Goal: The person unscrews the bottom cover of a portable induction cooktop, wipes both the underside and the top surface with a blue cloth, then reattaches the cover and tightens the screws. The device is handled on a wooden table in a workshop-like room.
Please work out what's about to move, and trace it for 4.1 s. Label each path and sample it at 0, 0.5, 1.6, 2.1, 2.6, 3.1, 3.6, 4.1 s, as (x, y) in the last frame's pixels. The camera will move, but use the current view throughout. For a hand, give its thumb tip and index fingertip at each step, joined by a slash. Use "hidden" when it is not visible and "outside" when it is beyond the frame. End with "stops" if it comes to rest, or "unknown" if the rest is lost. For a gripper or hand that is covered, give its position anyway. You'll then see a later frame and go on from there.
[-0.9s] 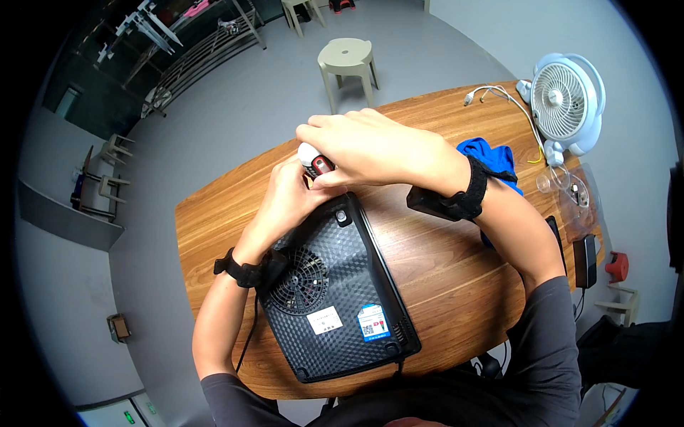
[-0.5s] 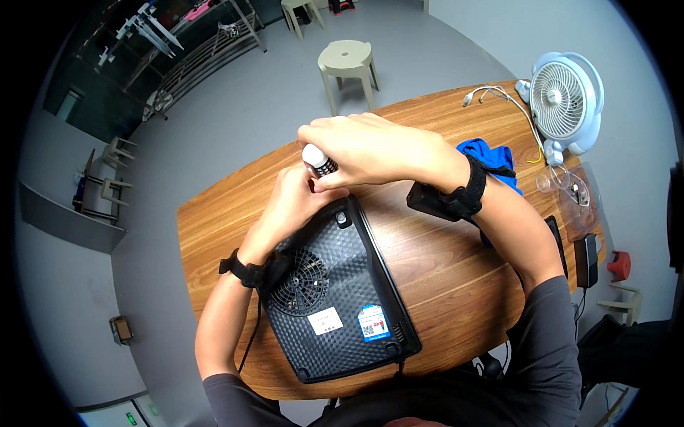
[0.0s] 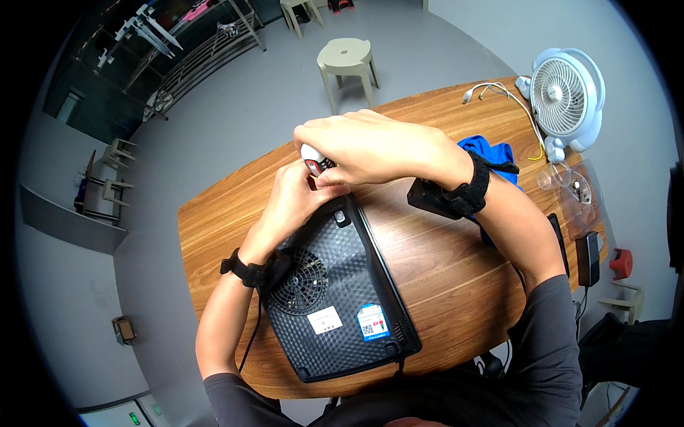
red and black screwdriver with white cap: (318, 164) (317, 164) (314, 170) (312, 168) (313, 178) stops
right hand: (323, 180)/(318, 151) (320, 185)/(316, 152) (318, 185)/(311, 158) (320, 187)/(315, 156) (319, 194)/(312, 165) (317, 192)/(313, 164) (323, 190)/(311, 163) (325, 187)/(313, 165)

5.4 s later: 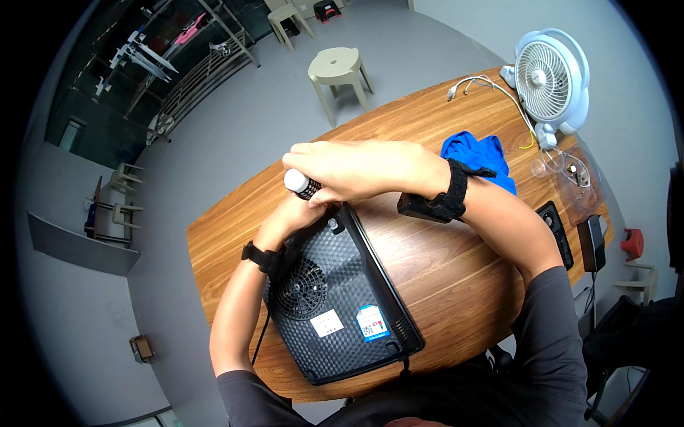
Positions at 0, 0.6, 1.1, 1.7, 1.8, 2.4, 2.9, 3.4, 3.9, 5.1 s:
red and black screwdriver with white cap: (306, 188) (307, 184) (308, 183) (305, 174) (303, 174) (263, 217) (210, 320) (221, 333) (224, 319) (230, 316)
left hand: (326, 204)/(334, 199) (333, 200)/(342, 200) (330, 201)/(341, 201) (331, 199)/(338, 201) (328, 201)/(335, 202) (297, 240)/(297, 233) (244, 329)/(243, 327) (257, 354)/(253, 351) (252, 356)/(250, 350) (272, 361)/(255, 352)
right hand: (314, 206)/(301, 176) (316, 201)/(302, 175) (314, 199)/(304, 174) (310, 189)/(303, 165) (307, 190)/(300, 166) (264, 230)/(253, 197) (216, 331)/(195, 305) (227, 342)/(206, 320) (227, 327)/(208, 305) (232, 326)/(212, 300)

